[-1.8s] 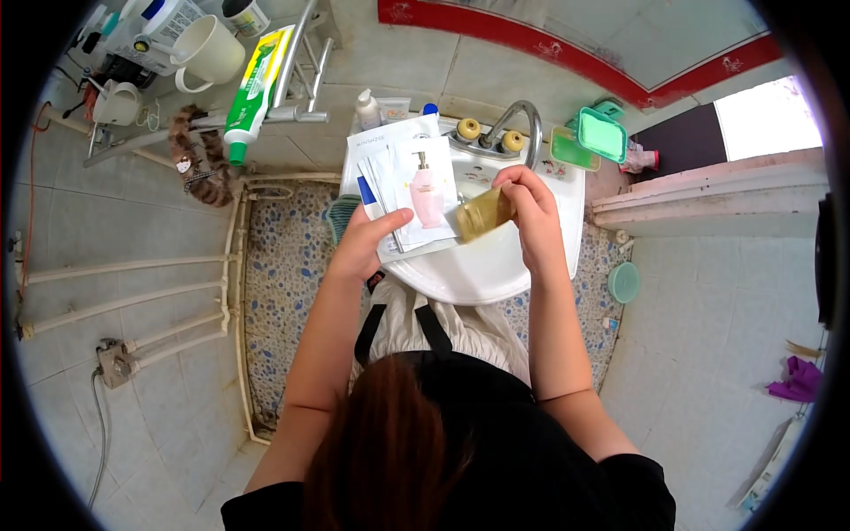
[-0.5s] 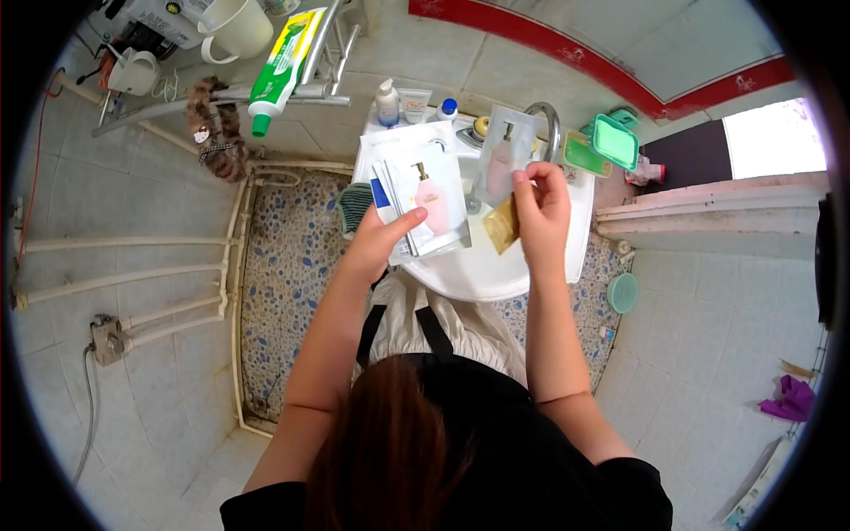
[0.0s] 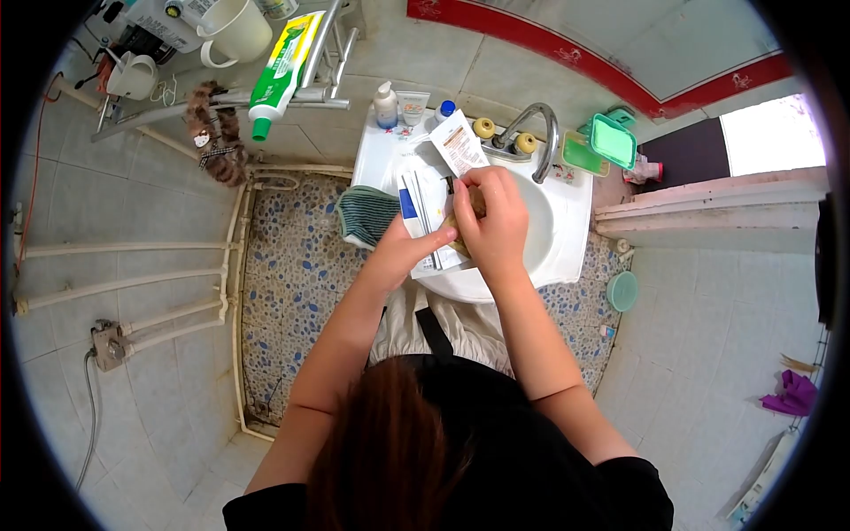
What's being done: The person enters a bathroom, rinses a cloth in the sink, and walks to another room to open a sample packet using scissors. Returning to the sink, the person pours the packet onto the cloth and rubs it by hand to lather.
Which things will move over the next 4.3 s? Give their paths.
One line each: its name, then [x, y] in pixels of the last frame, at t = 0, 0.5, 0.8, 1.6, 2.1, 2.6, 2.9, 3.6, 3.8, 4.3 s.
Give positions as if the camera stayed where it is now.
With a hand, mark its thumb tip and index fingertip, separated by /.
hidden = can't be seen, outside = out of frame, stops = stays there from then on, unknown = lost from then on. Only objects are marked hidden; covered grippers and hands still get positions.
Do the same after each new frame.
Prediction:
white sample packet with pink bottle picture: [460, 146] [522, 173] [436, 224] [394, 211] [343, 172] [316, 168] [309, 162] [352, 187] [376, 187] [434, 199]
stack of white sample packets: [425, 216] [391, 199] [376, 196] [311, 160] [309, 139] [318, 125] hidden hidden hidden hidden
small gold sachet: [460, 234] [413, 206] [399, 199] [303, 146] [313, 123] hidden hidden hidden hidden hidden
left hand: [451, 231]/[448, 201] [391, 213]/[393, 195] [382, 215]/[385, 195] [293, 161]/[303, 152] [287, 122]/[289, 113] [262, 113]/[278, 111] [256, 125]/[274, 116] [278, 121]/[291, 122] [279, 137]/[292, 142] [418, 183]/[424, 180]
right hand: [461, 187]/[469, 185] [540, 162]/[536, 150] [454, 203]/[433, 189] [365, 169]/[361, 164] [334, 136]/[324, 143] [325, 133]/[313, 135] [317, 125]/[307, 126] [368, 156]/[355, 168] [396, 167]/[385, 170] [459, 195]/[448, 193]

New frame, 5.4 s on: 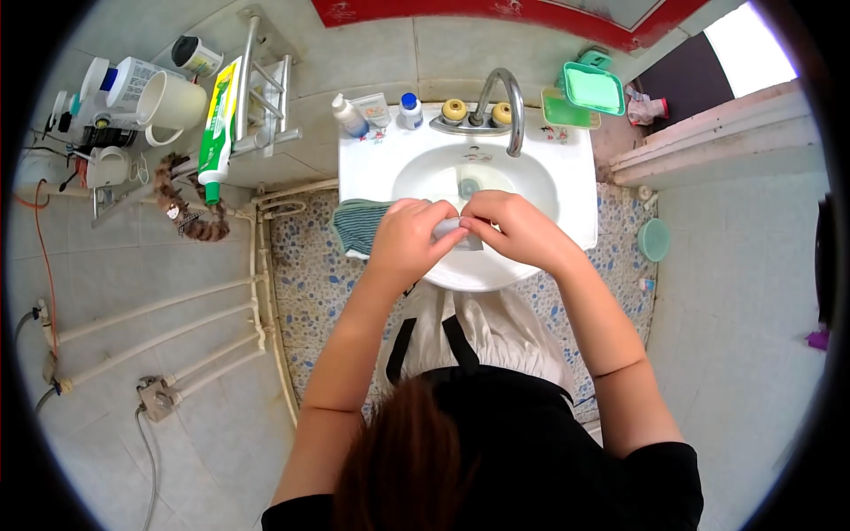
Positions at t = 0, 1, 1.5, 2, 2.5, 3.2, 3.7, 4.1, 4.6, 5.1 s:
white sample packet with pink bottle picture: [454, 235] [441, 257] [452, 265] [583, 282] [710, 301] [724, 154] [714, 83] [699, 34] outside outside
left hand: [461, 233]/[450, 221] [454, 244]/[448, 251] [462, 251]/[453, 258] [590, 266]/[585, 265] [722, 291]/[716, 292] [722, 146]/[719, 147] [710, 76]/[708, 78] [694, 28]/[693, 29] outside outside
right hand: [470, 225]/[478, 224] [459, 232]/[467, 232] [460, 229]/[463, 242] [604, 264]/[601, 267] [719, 298]/[715, 302] [731, 155]/[729, 155] [716, 80]/[716, 83] [700, 31]/[700, 33] outside outside

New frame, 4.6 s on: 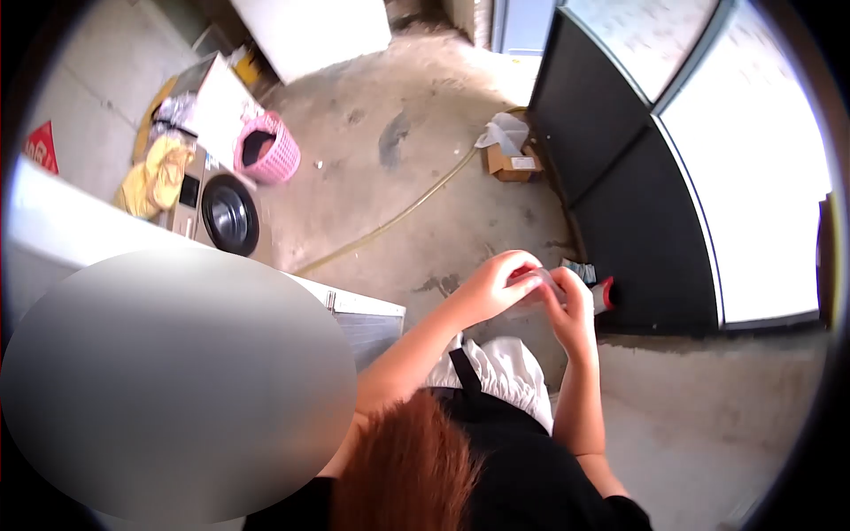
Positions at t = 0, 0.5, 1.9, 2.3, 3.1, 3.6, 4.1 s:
white sample packet with pink bottle picture: [535, 287] [487, 120] [218, 90] [190, 128] [160, 170] [151, 150] [163, 163]
yellow quilt: [155, 178] [155, 178] [155, 178] [155, 178] [139, 178] [132, 177] [142, 183]
left hand: [537, 279]/[538, 274] [485, 104]/[480, 109] [214, 92]/[215, 94] [186, 133]/[187, 132] [158, 174]/[159, 173] [150, 153]/[149, 154] [161, 165]/[161, 168]
right hand: [542, 286]/[549, 285] [495, 116]/[502, 116] [217, 86]/[219, 85] [185, 111]/[186, 114] [139, 159]/[132, 165] [118, 179]/[113, 186] [156, 147]/[159, 147]

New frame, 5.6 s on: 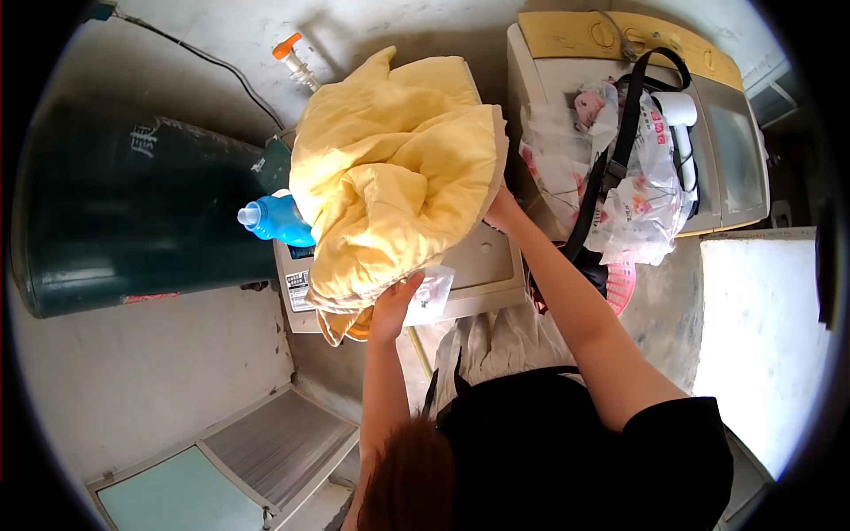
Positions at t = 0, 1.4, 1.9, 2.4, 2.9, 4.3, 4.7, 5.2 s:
white sample packet with pink bottle picture: [428, 295] [386, 278] [395, 294] [367, 386] [330, 426] [298, 450] stops
yellow quilt: [392, 186] [385, 169] [375, 177] [387, 210] stops
small black thread scissors: hidden hidden hidden [382, 378] [271, 443] [268, 467] [275, 476] [272, 476]
left hand: [418, 276]/[415, 262] [364, 267]/[369, 248] [374, 280]/[384, 264] [354, 379]/[358, 372] [319, 430]/[326, 421] [298, 446]/[295, 431] stops
right hand: [463, 188]/[460, 176] [442, 201]/[447, 175] [462, 236]/[474, 229] [432, 377]/[437, 369] [310, 411]/[317, 406] [297, 423]/[313, 427] [305, 438]/[319, 440] [303, 440]/[317, 440]

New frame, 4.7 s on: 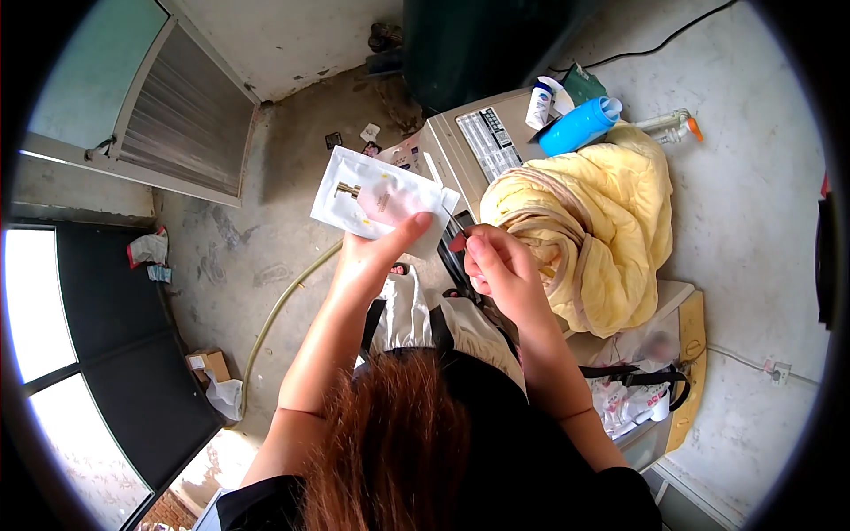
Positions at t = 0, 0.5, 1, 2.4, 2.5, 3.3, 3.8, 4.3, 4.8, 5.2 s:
white sample packet with pink bottle picture: [381, 202] [379, 206] [382, 203] [384, 213] [379, 212] [290, 240] [273, 251] [173, 319] [101, 298] [77, 236]
small black thread scissors: [460, 230] [451, 220] [454, 219] [481, 219] [491, 210] [466, 127] [474, 138] [474, 138] hidden hidden
left hand: [421, 215]/[408, 192] [425, 218]/[415, 195] [428, 219]/[416, 199] [427, 226]/[417, 204] [420, 223]/[412, 202] [316, 247]/[302, 221] [295, 249]/[288, 238] [182, 308]/[183, 299] [128, 316]/[133, 309] [93, 276]/[95, 273]
right hand: [476, 238]/[458, 252] [466, 234]/[458, 249] [468, 235]/[458, 250] [490, 220]/[479, 244] [500, 215]/[485, 236] [474, 142]/[482, 140] [485, 151]/[500, 140] [198, 321]/[200, 305] [102, 283]/[102, 280] [75, 222]/[77, 222]

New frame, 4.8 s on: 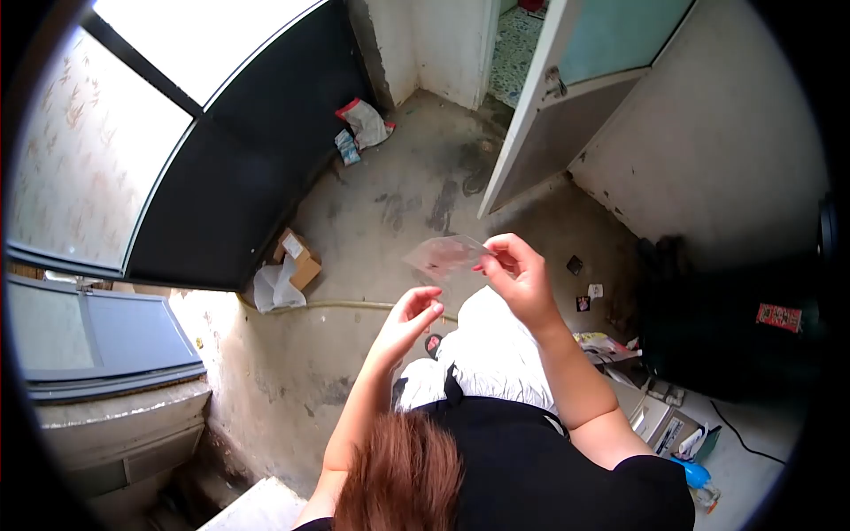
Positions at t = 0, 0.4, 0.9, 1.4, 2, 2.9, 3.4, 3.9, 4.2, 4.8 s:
white sample packet with pink bottle picture: [449, 256] [435, 87] [470, 21] [548, 15] outside outside [677, 8] [705, 39] [718, 63] [726, 117]
left hand: [440, 307]/[440, 293] [387, 138]/[391, 138] [394, 43]/[397, 47] [538, 7]/[541, 15] outside outside [673, 4]/[671, 5] [706, 39]/[702, 39] [722, 62]/[717, 62] [728, 119]/[721, 116]
right hand: [485, 260]/[486, 255] [455, 75]/[455, 78] [488, 14]/[488, 17] [566, 18]/[566, 21] outside outside [677, 4]/[672, 5] [705, 36]/[702, 40] [722, 64]/[717, 66] [731, 119]/[722, 116]

